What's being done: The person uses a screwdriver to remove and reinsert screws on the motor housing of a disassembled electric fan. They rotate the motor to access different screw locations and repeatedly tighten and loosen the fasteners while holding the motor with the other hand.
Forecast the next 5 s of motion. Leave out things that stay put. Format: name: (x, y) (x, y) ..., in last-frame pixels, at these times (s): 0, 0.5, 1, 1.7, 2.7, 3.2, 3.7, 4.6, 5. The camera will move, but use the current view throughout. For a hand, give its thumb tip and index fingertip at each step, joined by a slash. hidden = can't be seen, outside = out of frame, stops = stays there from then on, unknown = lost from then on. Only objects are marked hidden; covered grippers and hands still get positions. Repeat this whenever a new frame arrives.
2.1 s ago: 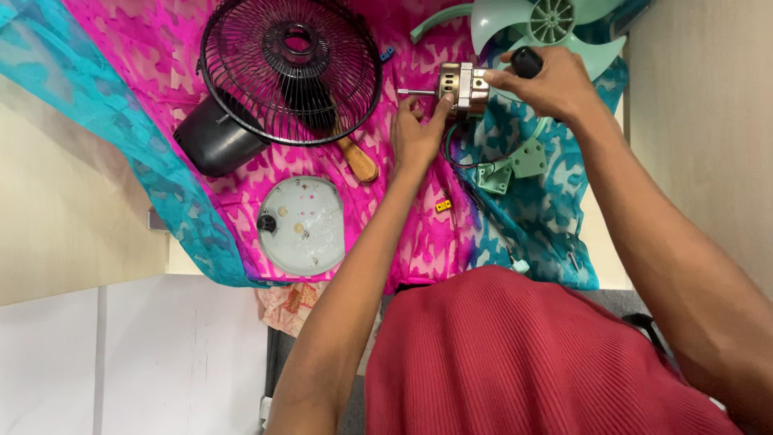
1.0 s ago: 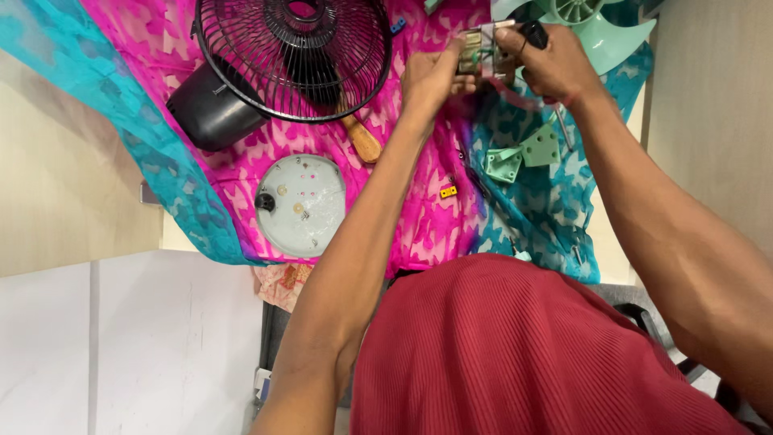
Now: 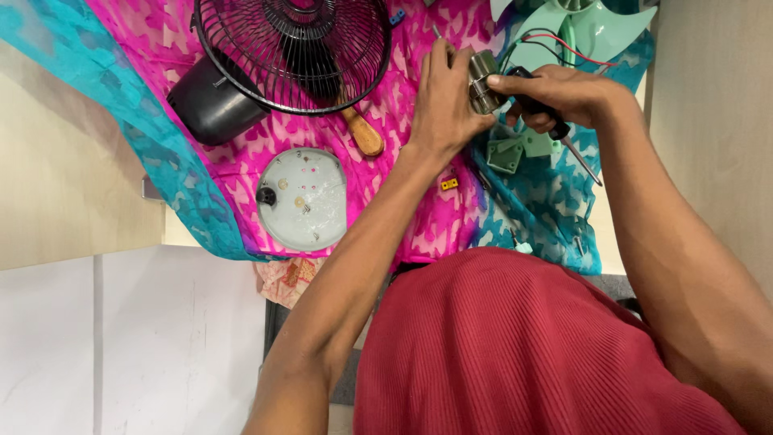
metal fan motor with wires: (481, 82) (461, 73) (459, 91) (461, 87) (461, 86) (464, 85) stops
black-handled screwdriver: (554, 124) (586, 64) (561, 63) (517, 60) (486, 60) (501, 47) (503, 70) (525, 50) (525, 26)
left hand: (487, 117)/(467, 54) (457, 110)/(461, 54) (464, 134)/(462, 92) (456, 126)/(445, 68) (463, 116)/(451, 71) (468, 112)/(457, 67) (466, 117)/(458, 68) (464, 121)/(458, 70) (464, 119)/(453, 67)
right hand: (493, 91)/(513, 121) (577, 45)/(582, 40) unknown

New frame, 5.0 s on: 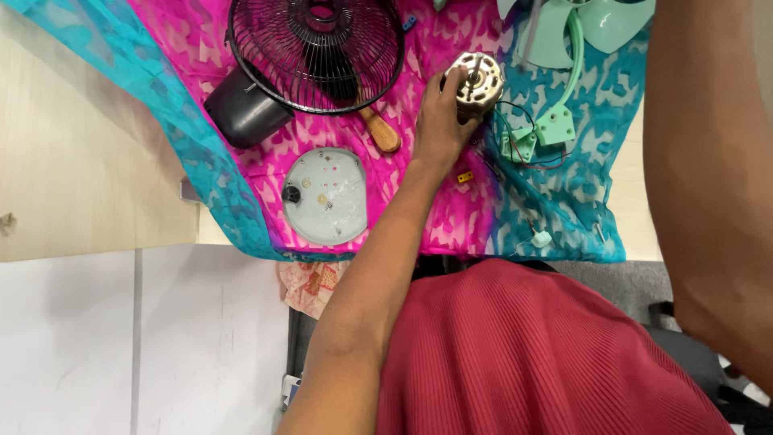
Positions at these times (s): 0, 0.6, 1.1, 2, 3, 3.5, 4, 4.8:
metal fan motor with wires: (476, 83) (453, 83) (451, 84) (442, 81) (466, 87) (465, 93) stops
black-handled screwdriver: (533, 27) (532, 61) (528, 44) (501, 38) (540, 38) (520, 37) (519, 50) (515, 57)
left hand: (475, 120)/(463, 70) (470, 118)/(428, 62) (470, 117)/(434, 64) (465, 112)/(423, 53) (459, 116)/(465, 51) (461, 116)/(464, 50) (455, 122)/(464, 50) (452, 123)/(465, 52)
right hand: (523, 52)/(542, 46) (503, 86)/(510, 70) (504, 63)/(509, 59) (483, 52)/(508, 46) (505, 59)/(511, 53) (486, 58)/(493, 52) (481, 72)/(493, 67) (478, 85)/(488, 76)

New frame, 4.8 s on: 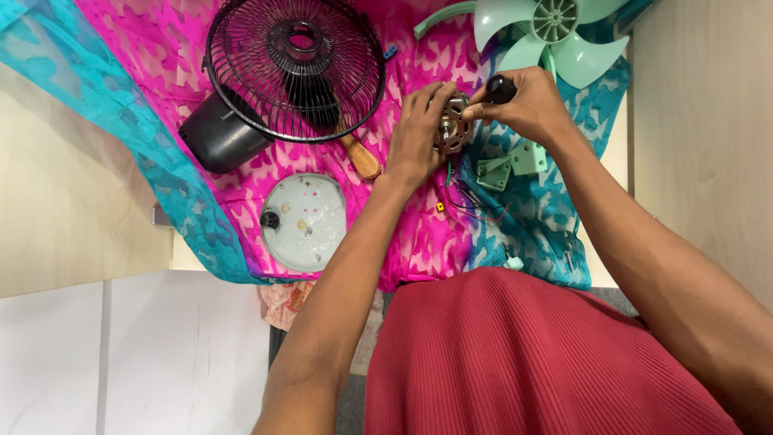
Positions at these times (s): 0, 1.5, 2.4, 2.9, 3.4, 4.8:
metal fan motor with wires: (452, 124) (442, 130) (428, 127) (445, 134) (447, 131) (456, 133)
black-handled screwdriver: (500, 89) (572, 111) stops
left hand: (441, 148)/(452, 83) (447, 167)/(434, 106) (408, 158)/(398, 111) (451, 126)/(449, 102) (454, 118)/(454, 103) (462, 138)/(454, 118)
right hand: (466, 114)/(475, 105) (521, 113)/(537, 75) (480, 138)/(479, 131) (456, 161)/(460, 151) (457, 168)/(460, 163) (472, 114)/(472, 109)

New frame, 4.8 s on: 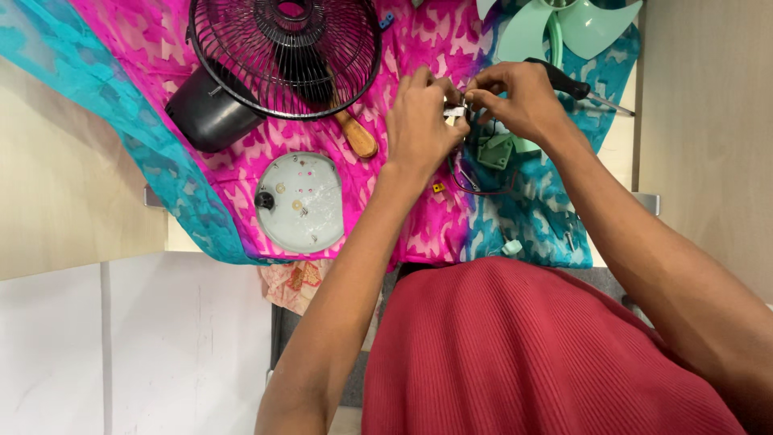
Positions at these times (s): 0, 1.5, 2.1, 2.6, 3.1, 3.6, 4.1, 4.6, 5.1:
black-handled screwdriver: (575, 88) (575, 88) (575, 88) (575, 88) (575, 88) (575, 88) (571, 76) (615, 34) (548, 111)
left hand: (459, 120)/(451, 99) (458, 119)/(455, 73) (456, 118)/(455, 75) (457, 116)/(454, 75) (456, 117)/(448, 75) (459, 119)/(452, 74) (464, 116)/(456, 94) (465, 116)/(455, 82) (479, 154)/(462, 84)
right hand: (470, 94)/(470, 89) (467, 91)/(475, 98) (465, 66)/(475, 92) (482, 25)/(473, 31) (491, 12)/(488, 34) outside/(484, 4) (528, 88)/(529, 64) (579, 35)/(604, 22) (560, 116)/(575, 110)

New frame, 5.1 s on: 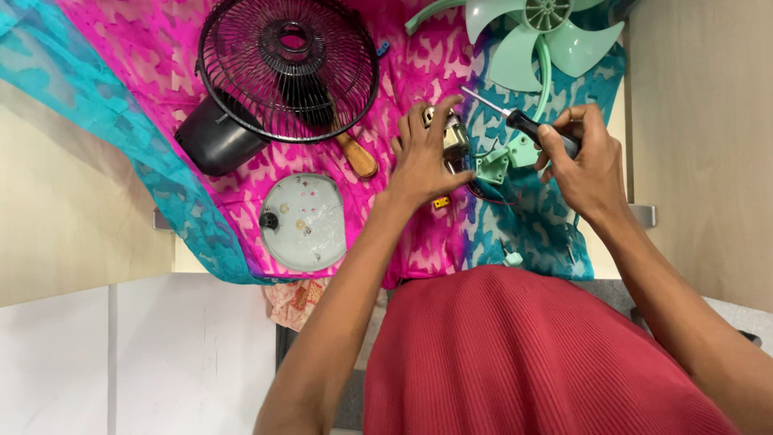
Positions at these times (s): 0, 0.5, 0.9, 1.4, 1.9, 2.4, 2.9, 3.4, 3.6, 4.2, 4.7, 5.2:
metal fan motor with wires: (451, 137) (437, 130) stops
black-handled screwdriver: (527, 124) (504, 162) (508, 159) (512, 154) (518, 146) (522, 143) (533, 129) (539, 120) (531, 126) (529, 133) (540, 117) (532, 117)
left hand: (469, 168)/(449, 103) (453, 142)/(434, 99) (455, 143)/(431, 103) (455, 143)/(430, 103) (454, 140)/(425, 103) (455, 142)/(431, 104) (456, 140)/(428, 105) (457, 139)/(426, 103) (457, 139)/(425, 98) (457, 141)/(426, 104) (456, 139)/(425, 105) (456, 140)/(420, 103)
right hand: (542, 128)/(556, 122) (515, 177)/(513, 152) (519, 181)/(514, 153) (521, 175)/(514, 148) (527, 175)/(524, 140) (548, 152)/(554, 140) (577, 123)/(573, 134) (573, 125)/(575, 113) (576, 118)/(567, 140) (579, 116)/(569, 150) (568, 125)/(576, 113) (584, 122)/(584, 107)

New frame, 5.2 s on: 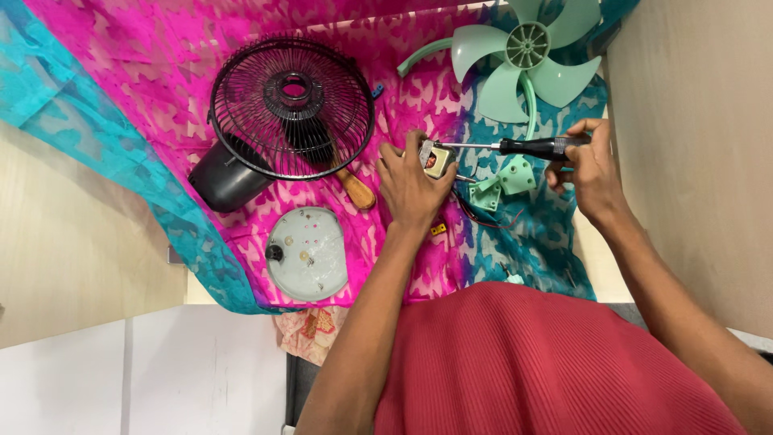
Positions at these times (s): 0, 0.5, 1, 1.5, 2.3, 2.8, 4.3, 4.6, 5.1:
black-handled screwdriver: (515, 146) (516, 139) (514, 136) (516, 137) (510, 142) (501, 150) (495, 161) (494, 167) (485, 174)
left hand: (454, 166)/(418, 134) (453, 166)/(419, 137) (452, 165)/(416, 136) (454, 165)/(418, 131) (450, 165)/(408, 126) (450, 162)/(418, 129) (439, 159)/(432, 137) stops
right hand: (574, 146)/(574, 133) (560, 128)/(562, 132) (562, 135)/(566, 110) (564, 127)/(559, 121) (556, 127)/(559, 143) (539, 152)/(531, 146) (513, 172)/(501, 156) (514, 174)/(501, 165) (495, 187)/(488, 162)

